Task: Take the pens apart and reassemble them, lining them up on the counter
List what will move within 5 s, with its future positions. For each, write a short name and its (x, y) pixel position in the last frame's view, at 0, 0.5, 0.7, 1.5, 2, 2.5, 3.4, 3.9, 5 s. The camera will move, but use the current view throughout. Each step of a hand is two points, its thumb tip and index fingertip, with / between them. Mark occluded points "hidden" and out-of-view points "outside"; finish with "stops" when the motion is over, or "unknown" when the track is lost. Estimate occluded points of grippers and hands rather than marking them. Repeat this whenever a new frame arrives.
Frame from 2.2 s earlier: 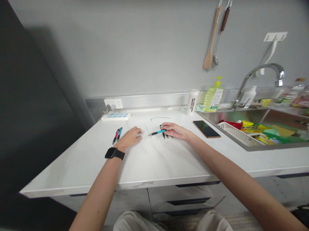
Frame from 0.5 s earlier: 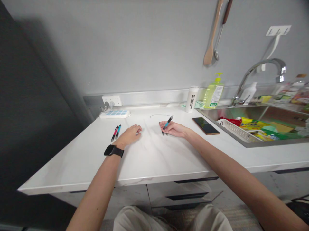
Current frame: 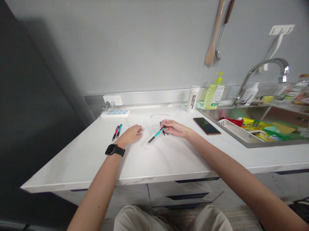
teal pen barrel: (159, 133) (158, 129) (156, 129) (160, 128) (164, 134) (157, 126) (156, 126) stops
black pen grip section: (151, 140) (147, 133) (145, 130) (153, 132) (161, 145) (146, 125) (147, 127) (147, 129) (147, 134)
left hand: (139, 134)/(142, 133) (140, 135)/(143, 133) (139, 134)/(142, 133) (143, 133)/(143, 131) (142, 133)/(143, 131) (147, 127)/(145, 124) (147, 130)/(146, 129) (148, 127)/(147, 130) (153, 134)/(150, 133)

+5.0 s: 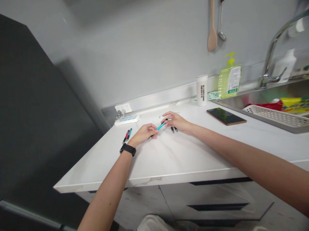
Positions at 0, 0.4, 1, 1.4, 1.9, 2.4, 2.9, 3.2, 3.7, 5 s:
teal pen barrel: (162, 126) (162, 126) (162, 125) (166, 122) (168, 125) (165, 125) (160, 133) stops
black pen grip section: (154, 133) (152, 135) (153, 132) (150, 132) (148, 133) (148, 133) (152, 127) (155, 126) (151, 129) (153, 132)
white pen refill: hidden hidden hidden (157, 129) (156, 132) (156, 132) (158, 124) (161, 121) (168, 118) (164, 121)
left hand: (160, 132)/(157, 132) (158, 130)/(157, 132) (159, 131)/(156, 132) (154, 132)/(154, 133) (151, 134)/(153, 134) (151, 134)/(152, 134) (154, 129)/(155, 126) (159, 128)/(157, 124) (152, 130)/(153, 127) (157, 132)/(158, 132)
right hand: (164, 123)/(164, 117) (165, 124)/(164, 116) (166, 124)/(163, 116) (170, 120)/(167, 113) (171, 122)/(165, 116) (169, 122)/(161, 118) (163, 132)/(160, 132) (159, 124)/(159, 125) (168, 115)/(169, 115) (165, 121)/(163, 120)

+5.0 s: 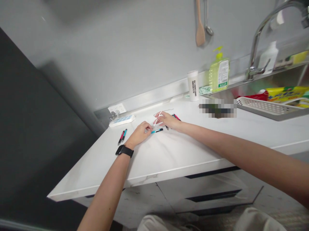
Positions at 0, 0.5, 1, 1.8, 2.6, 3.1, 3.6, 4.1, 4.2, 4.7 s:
black pen grip section: (147, 130) (144, 130) stops
white pen refill: (157, 119) (160, 115) (155, 121) (154, 122) (156, 124) (153, 127) (147, 126) (152, 126) (152, 127) (157, 126)
left hand: (151, 130)/(152, 131) (148, 130)/(148, 131) (140, 131)/(139, 132) (141, 132)/(141, 131) stops
right hand: (158, 118)/(156, 118) (158, 113)/(159, 116) (155, 118)/(152, 122) (153, 125)/(153, 125) (156, 122)/(154, 119) (155, 121)/(156, 120) (157, 123)/(154, 121) (158, 122)/(156, 119) (159, 121)/(157, 118) (160, 122)/(158, 118)

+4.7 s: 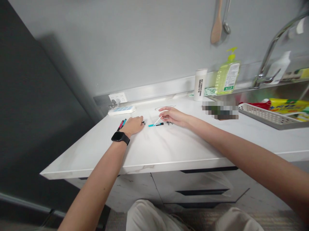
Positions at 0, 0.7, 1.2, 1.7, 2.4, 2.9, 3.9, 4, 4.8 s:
black pen grip section: (142, 123) (143, 122) (139, 118) (139, 118) (138, 117) (138, 118) (145, 120) (145, 120) (142, 119)
white pen refill: (158, 120) (159, 116) (153, 120) hidden hidden hidden hidden hidden (151, 119)
small dark pen spring: (145, 124) (145, 124) (145, 124) (145, 125) (144, 126) (146, 126) (149, 117) (148, 117) hidden
left hand: (143, 123)/(142, 123) (143, 123)/(144, 122) (139, 117)/(139, 119) (139, 117)/(139, 119) (138, 117)/(138, 119) (139, 117)/(139, 119) (144, 120)/(145, 122) (145, 122)/(146, 121) (143, 120)/(144, 121)
right hand: (162, 116)/(160, 111) (165, 110)/(162, 107) (161, 117)/(157, 118) (150, 124)/(145, 126) (148, 127)/(143, 128) (146, 126)/(147, 126) (149, 116)/(148, 117) (148, 116)/(147, 118) (159, 117)/(157, 118)

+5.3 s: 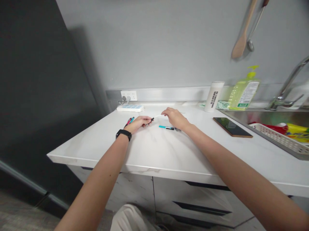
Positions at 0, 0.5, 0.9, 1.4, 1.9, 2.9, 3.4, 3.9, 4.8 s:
teal pen barrel: (166, 128) (166, 128) (166, 128) (166, 128) (165, 126) (166, 118) (172, 112) (174, 110) (175, 112)
black pen grip section: (151, 120) (152, 120) (153, 122) (152, 122) (150, 120) (155, 120) (159, 122) stops
white pen refill: (159, 116) (159, 117) (157, 119) (155, 116) (152, 111) hidden hidden hidden hidden
left hand: (153, 122)/(153, 123) (152, 122)/(154, 123) (153, 124)/(155, 123) (153, 123)/(153, 123) (153, 121)/(150, 119) (155, 122)/(155, 118) (159, 127)/(160, 123) (160, 127)/(160, 125) (159, 127)/(158, 123)
right hand: (171, 116)/(161, 116) (168, 116)/(160, 117) (158, 120)/(152, 120) (157, 118)/(155, 111) (163, 127)/(160, 122) (162, 117)/(160, 116) (163, 112)/(167, 105) (164, 111)/(168, 103) (161, 113)/(161, 110)

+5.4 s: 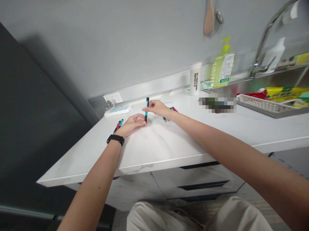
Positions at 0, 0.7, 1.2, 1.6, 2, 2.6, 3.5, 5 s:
teal pen barrel: (147, 107) (147, 106) (145, 103) (148, 100) (155, 102) (149, 109) (155, 120) (150, 118)
black pen grip section: (146, 119) (145, 119) (145, 117) (145, 112) (150, 113) (156, 114) (152, 131) (142, 124)
left hand: (146, 123)/(145, 119) (145, 124)/(144, 119) (145, 121)/(140, 117) (143, 115)/(140, 113) (135, 119)/(136, 122) (137, 124)/(139, 125) stops
right hand: (142, 109)/(148, 110) (141, 112)/(145, 113) (141, 111)/(146, 113) (143, 105)/(147, 107) (149, 112)/(150, 107) (151, 114)/(153, 111) (158, 113)/(158, 111) (158, 113)/(153, 109)

